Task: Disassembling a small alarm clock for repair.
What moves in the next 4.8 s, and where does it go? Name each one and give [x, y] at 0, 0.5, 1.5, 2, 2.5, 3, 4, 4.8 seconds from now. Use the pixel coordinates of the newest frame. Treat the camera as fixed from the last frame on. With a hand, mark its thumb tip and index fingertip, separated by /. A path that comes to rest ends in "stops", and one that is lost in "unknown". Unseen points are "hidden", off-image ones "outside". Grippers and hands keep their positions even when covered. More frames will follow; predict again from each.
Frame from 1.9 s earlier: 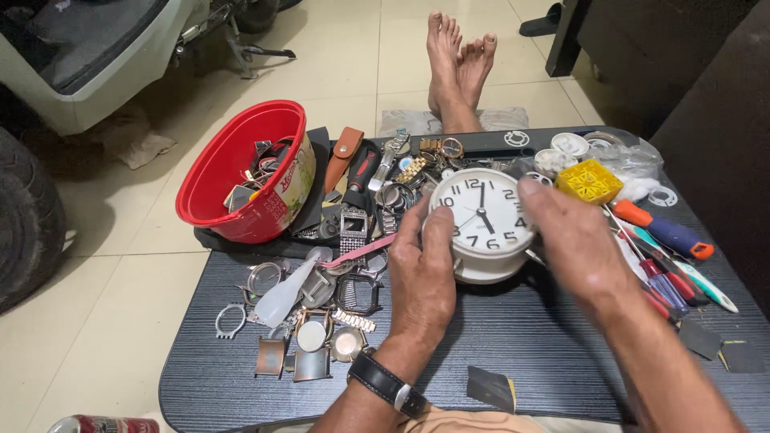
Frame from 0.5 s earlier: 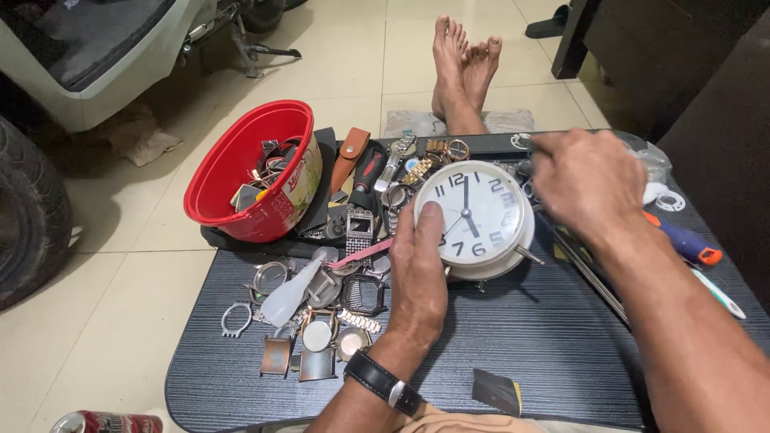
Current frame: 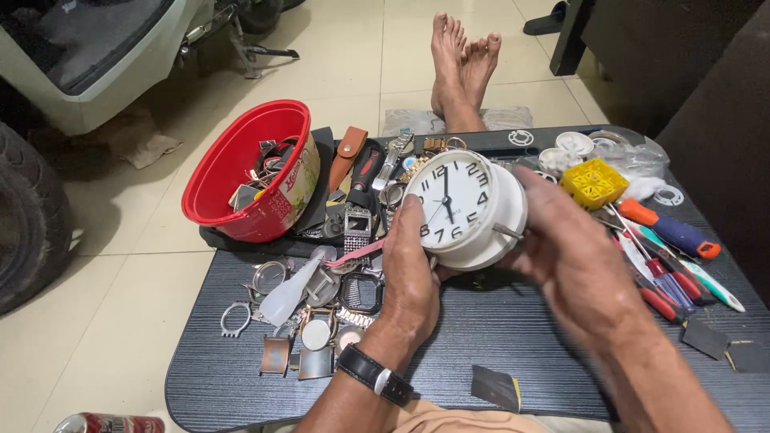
white round alarm clock: [466, 210] [491, 213] [438, 189] [447, 194] [457, 198] [458, 203] [472, 215] [472, 213]
small grey-white cleaning wad: hidden hidden [481, 228] [481, 228] [561, 178] [510, 186] [526, 197] [486, 226]
left hand: [407, 205]/[433, 187] [522, 265]/[430, 178] [404, 206]/[424, 196] [415, 201]/[412, 192] [427, 209]/[423, 191] [437, 212]/[427, 186] [459, 220]/[437, 186] [469, 224]/[437, 183]
right hand: [531, 196]/[503, 170] [559, 197]/[539, 200] [478, 285]/[484, 276] [508, 230]/[507, 199] [574, 181]/[568, 180] [521, 193]/[515, 201] [536, 208]/[541, 178] [498, 245]/[494, 227]

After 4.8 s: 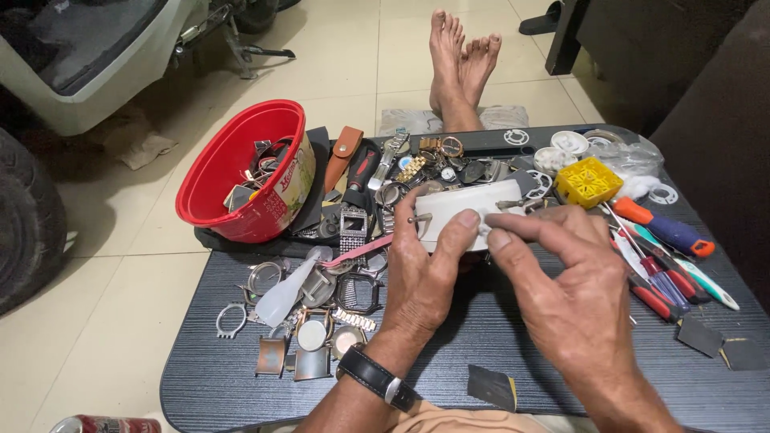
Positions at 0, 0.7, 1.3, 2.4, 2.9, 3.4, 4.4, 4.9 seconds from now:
small grey-white cleaning wad: [484, 226] [527, 209] [494, 186] [528, 179] [523, 169] hidden hidden hidden
left hand: [466, 224]/[435, 183] [463, 222]/[435, 182] [461, 219]/[435, 181] [422, 206]/[456, 215] [436, 215]/[444, 198] [416, 201]/[441, 195] [399, 199]/[438, 187] [400, 201]/[438, 190]
right hand: [496, 246]/[492, 227] [537, 216]/[530, 210] [505, 190]/[503, 183] [536, 187]/[498, 176] [533, 184]/[525, 169] [521, 205]/[517, 198] [513, 195]/[514, 184] [517, 222]/[521, 209]

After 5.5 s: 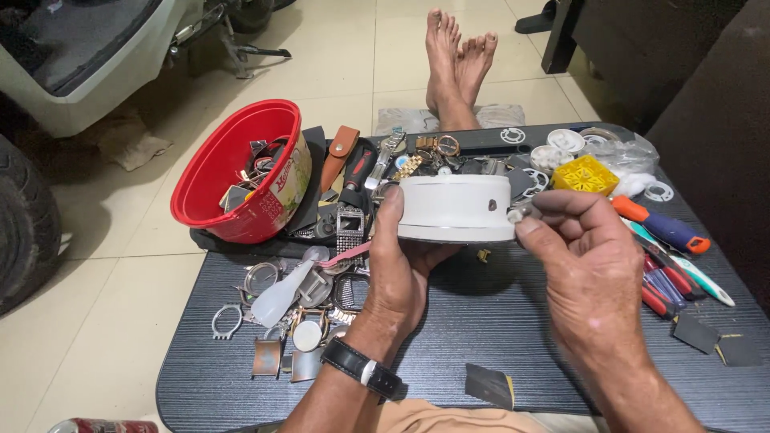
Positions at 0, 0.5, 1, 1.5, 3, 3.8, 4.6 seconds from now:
small grey-white cleaning wad: [516, 214] [525, 209] [522, 218] [496, 212] hidden hidden hidden
left hand: [389, 195]/[432, 186] [439, 226]/[437, 197] [438, 216]/[444, 195] [390, 199]/[431, 184] [388, 193]/[443, 184] stops
right hand: [523, 231]/[537, 200] [536, 220]/[556, 193] [529, 235]/[539, 215] [504, 232]/[540, 197] [525, 200]/[520, 204] [521, 221]/[505, 189] [483, 240]/[492, 232]

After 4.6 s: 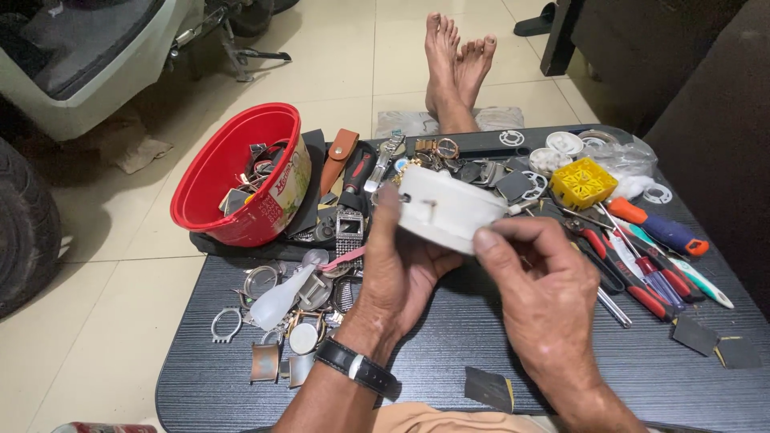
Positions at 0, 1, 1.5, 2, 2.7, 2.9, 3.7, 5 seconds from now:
small grey-white cleaning wad: hidden [504, 218] [481, 207] [491, 214] [480, 167] [464, 158] hidden hidden
left hand: [383, 196]/[442, 191] [355, 189]/[434, 181] [403, 204]/[438, 183] [391, 197]/[433, 179] [402, 202]/[446, 183] [404, 201]/[447, 182] [387, 193]/[437, 179] [392, 193]/[439, 179]
right hand: [481, 243]/[490, 234] [490, 234]/[495, 212] [486, 234]/[479, 210] [499, 229]/[500, 219] [487, 175]/[493, 161] [471, 168]/[476, 148] [499, 211]/[500, 198] [480, 206]/[477, 188]

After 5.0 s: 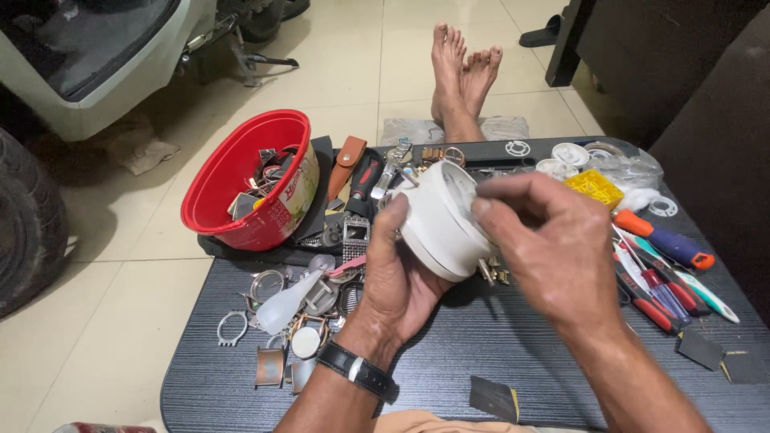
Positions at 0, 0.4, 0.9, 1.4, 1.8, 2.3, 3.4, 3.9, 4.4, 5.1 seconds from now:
white round alarm clock: [446, 220] [457, 225] [447, 217] [448, 216] [448, 218] [461, 228] [451, 219] [442, 214] [461, 230] [455, 236]
small grey-white cleaning wad: hidden hidden [504, 221] [505, 220] [503, 218] hidden [508, 223] [495, 235] [478, 212] [449, 173]
left hand: [397, 199]/[442, 185] [410, 206]/[455, 191] [388, 195]/[445, 186] [393, 199]/[440, 184] [388, 188]/[443, 191] [400, 193]/[451, 190] [393, 199]/[440, 185] [388, 198]/[440, 187] [407, 205]/[456, 194] [412, 206]/[454, 195]
right hand: [483, 213]/[481, 194] [508, 211]/[506, 199] [515, 234]/[512, 214] [514, 231]/[498, 220] [510, 219]/[512, 213] [490, 183]/[483, 174] [517, 242]/[524, 189] [499, 249]/[523, 209] [504, 200]/[505, 175] [452, 197]/[448, 155]

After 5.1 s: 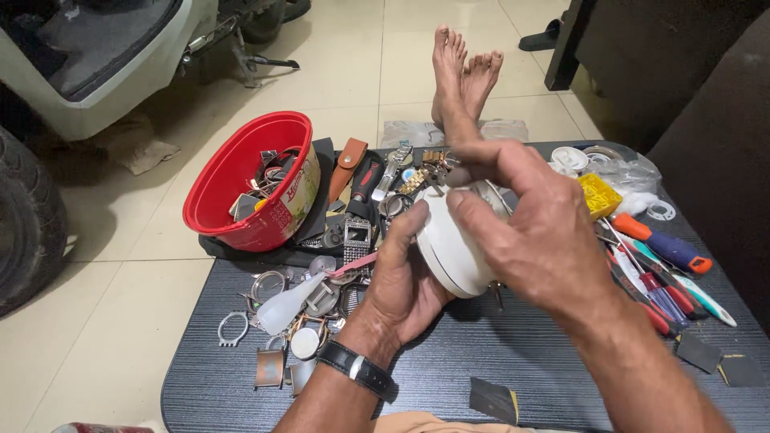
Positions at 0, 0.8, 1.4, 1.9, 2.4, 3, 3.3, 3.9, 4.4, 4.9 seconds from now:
white round alarm clock: [462, 239] [460, 226] [454, 222] [500, 209] [500, 210] [530, 122] [504, 117] [501, 162] [506, 118] [507, 139]
small grey-white cleaning wad: [457, 177] [519, 242] hidden hidden hidden hidden hidden hidden hidden hidden
left hand: [420, 209]/[460, 198] [406, 203]/[454, 194] [396, 198]/[458, 192] [421, 209]/[458, 224] [430, 207]/[474, 225] [417, 201]/[464, 210] stops
right hand: [461, 201]/[457, 158] [515, 263]/[526, 234] [501, 264]/[504, 236] [524, 246]/[527, 231] [549, 225]/[518, 212] [534, 138]/[574, 121] [508, 145]/[535, 102] [527, 196]/[528, 133] [525, 152]/[534, 98] [527, 171]/[526, 126]

